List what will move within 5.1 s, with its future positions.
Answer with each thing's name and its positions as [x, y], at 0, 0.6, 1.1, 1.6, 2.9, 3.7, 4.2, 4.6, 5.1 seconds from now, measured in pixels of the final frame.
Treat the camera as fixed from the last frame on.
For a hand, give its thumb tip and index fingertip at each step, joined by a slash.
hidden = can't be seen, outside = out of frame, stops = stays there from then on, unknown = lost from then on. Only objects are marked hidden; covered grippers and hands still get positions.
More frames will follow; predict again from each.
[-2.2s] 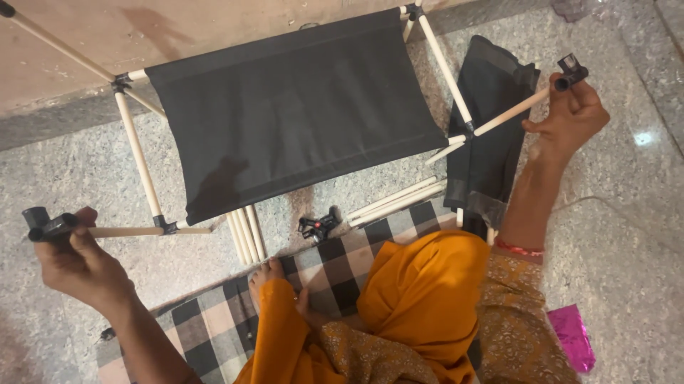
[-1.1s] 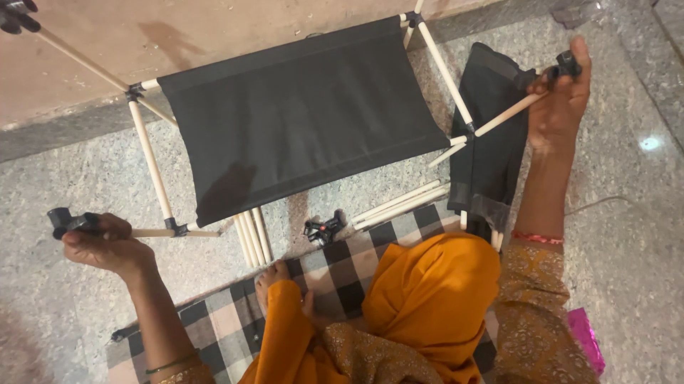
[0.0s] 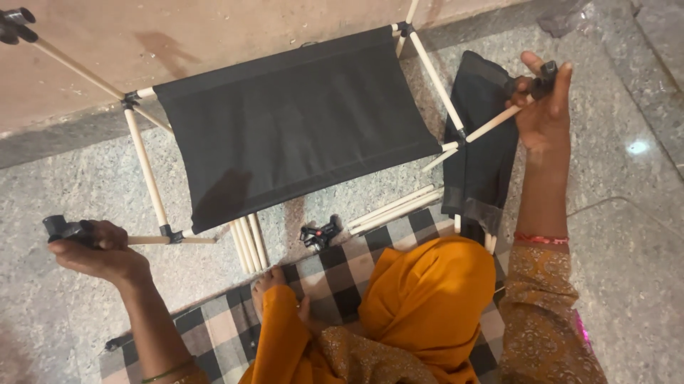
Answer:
black plastic corner connector: [66, 230] [66, 231] [70, 233] [73, 234] [88, 235] [103, 234] [118, 229] [127, 223] [123, 231]
left hand: [55, 253]/[100, 246] [42, 240]/[85, 238] [38, 253]/[95, 244] [45, 251]/[110, 236] [82, 256]/[120, 232] [100, 257]/[131, 229] [111, 251]/[146, 228] [120, 243]/[153, 229] [126, 252]/[123, 228]
right hand: [567, 65]/[526, 61] [563, 71]/[528, 65] [581, 80]/[519, 81] [578, 74]/[529, 72] outside [349, 21]/outside [52, 42]/[8, 23] unknown

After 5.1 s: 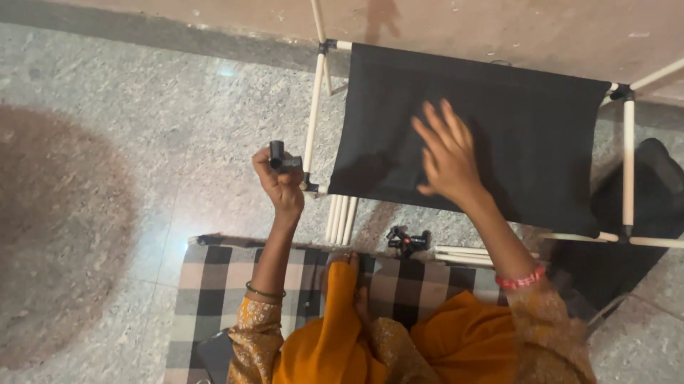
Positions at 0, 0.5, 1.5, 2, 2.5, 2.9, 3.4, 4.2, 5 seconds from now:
black fabric shelf panel with rods: [625, 229] [625, 229] [625, 229] [625, 229] [617, 248] [623, 246] outside outside [623, 160]
black plastic corner connector: [282, 158] [282, 155] [283, 164] [289, 155] [271, 160] [275, 158] [274, 155] [277, 161] [291, 169]
left hand: [282, 179]/[279, 153] [302, 155]/[265, 134] [296, 171]/[265, 133] [298, 151]/[276, 124] [279, 170]/[253, 127] [284, 169]/[256, 123] [283, 164]/[256, 119] [290, 170]/[264, 126] [319, 181]/[253, 175]
right hand: [428, 151]/[417, 121] [506, 246]/[515, 228] [506, 243]/[524, 224] [518, 252]/[539, 234] [598, 299]/[617, 304] [601, 293]/[611, 307] [667, 339]/[662, 339] outside [541, 270]/[554, 260]

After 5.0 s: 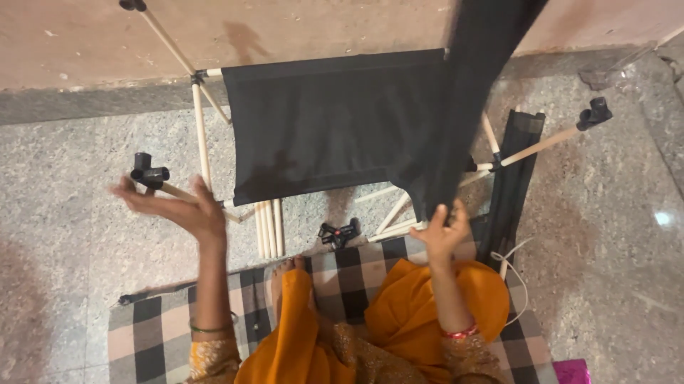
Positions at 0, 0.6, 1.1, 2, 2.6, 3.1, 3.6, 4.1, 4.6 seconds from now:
black fabric shelf panel with rods: [465, 91] [347, 84] [296, 87] [303, 159] [308, 167] [305, 165] [306, 164] [316, 157] [304, 155]
left hand: [200, 179]/[127, 191] [349, 196]/[334, 174] [307, 195]/[289, 166] [348, 158]/[357, 132] [361, 163]/[359, 160] [366, 163]/[364, 162] [364, 161]/[365, 153] [283, 220]/[279, 207] [199, 206]/[178, 194]
right hand: [440, 204]/[448, 192] [409, 216]/[413, 204] [404, 202]/[408, 189] [463, 217]/[468, 209] [445, 209]/[455, 200] [435, 218]/[443, 199] [422, 210]/[432, 195] [400, 186]/[410, 174] [343, 226]/[343, 216]

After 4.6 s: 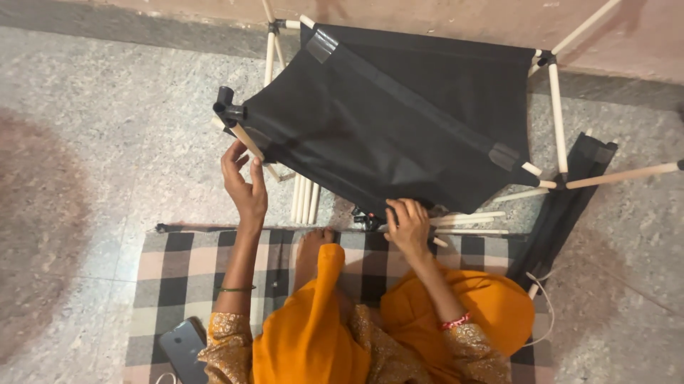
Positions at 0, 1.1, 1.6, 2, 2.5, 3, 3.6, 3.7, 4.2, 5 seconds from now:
black fabric shelf panel with rods: [369, 133] [403, 125] [397, 124] [396, 126] [395, 128] [395, 127] [395, 126] [396, 127] [406, 123] [407, 123]
black plastic corner connector: [228, 108] [228, 108] [226, 102] [223, 102] [222, 103] [221, 102] [222, 103] [222, 102] [224, 102] [212, 102]
left hand: [255, 158]/[238, 142] [252, 144]/[243, 133] [226, 109]/[216, 84] [223, 110]/[215, 86] [221, 110]/[213, 86] [221, 110]/[212, 87] [223, 110]/[214, 87] [223, 110]/[214, 86] [227, 112]/[215, 86] [211, 111]/[196, 86]
right hand: [382, 214]/[386, 203] [461, 175]/[467, 162] [471, 187]/[473, 174] [475, 189]/[477, 179] [472, 193]/[472, 181] [470, 194]/[470, 183] [470, 193]/[470, 183] [468, 192]/[469, 182] [495, 179]/[496, 171] [538, 154]/[561, 139]

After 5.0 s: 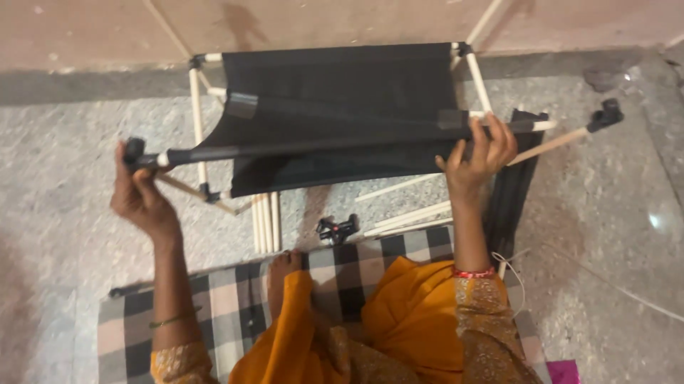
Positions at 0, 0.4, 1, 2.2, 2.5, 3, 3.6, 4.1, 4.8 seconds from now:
black fabric shelf panel with rods: [342, 137] [342, 143] [364, 141] [365, 137] [365, 136] [366, 136] [363, 136] [355, 135] [361, 134]
black plastic corner connector: [137, 157] [165, 148] [165, 148] [165, 148] [165, 148] [165, 148] [165, 148] [165, 148] [142, 141]
black plastic corner connector: [606, 115] [606, 115] [606, 121] [595, 119] [585, 123] stops
left hand: [140, 165]/[120, 144] [192, 182]/[143, 160] [344, 140]/[338, 132] [341, 132]/[332, 128] [339, 136]/[330, 127] [349, 148]/[328, 132] [346, 147]/[315, 142] [265, 150]/[206, 133] [153, 139]/[134, 119]
right hand: [463, 139]/[476, 122] [563, 156]/[609, 149] [572, 127]/[622, 110] [571, 129]/[599, 111] [577, 134]/[581, 112] [561, 125]/[607, 107] [568, 123]/[594, 101] [615, 123]/[595, 99] [559, 124]/[577, 99]

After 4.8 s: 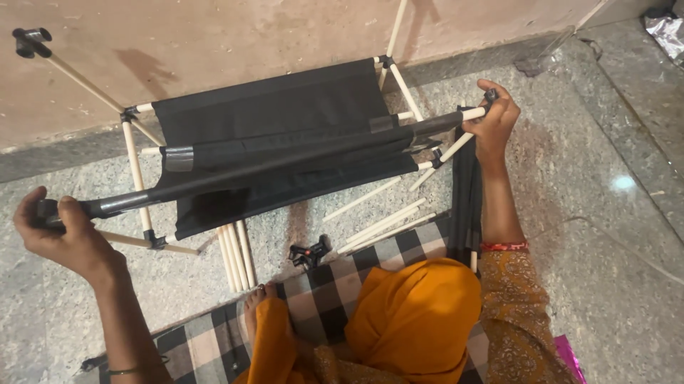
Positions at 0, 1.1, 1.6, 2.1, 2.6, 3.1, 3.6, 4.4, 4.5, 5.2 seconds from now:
black fabric shelf panel with rods: [283, 160] [283, 159] [284, 162] [286, 163] [294, 170] [294, 170] [294, 170] [294, 170] [294, 170] [284, 159]
black plastic corner connector: [48, 214] [48, 217] [52, 229] [57, 228] [83, 240] stops
left hand: [69, 208]/[42, 194] [59, 207]/[73, 200] [58, 216]/[74, 212] [61, 219]/[96, 220] outside/[10, 215] outside/[5, 189] outside/[13, 177] [122, 233]/[107, 234] [193, 257]/[189, 261] [183, 152]/[195, 151]
right hand: [469, 112]/[477, 86] [493, 92]/[469, 95] [496, 92]/[473, 98] [499, 93]/[472, 101] [555, 89]/[513, 66] [562, 66]/[509, 39] [563, 70]/[509, 42] [420, 194]/[414, 196] [407, 202]/[402, 197] [307, 123]/[301, 103]

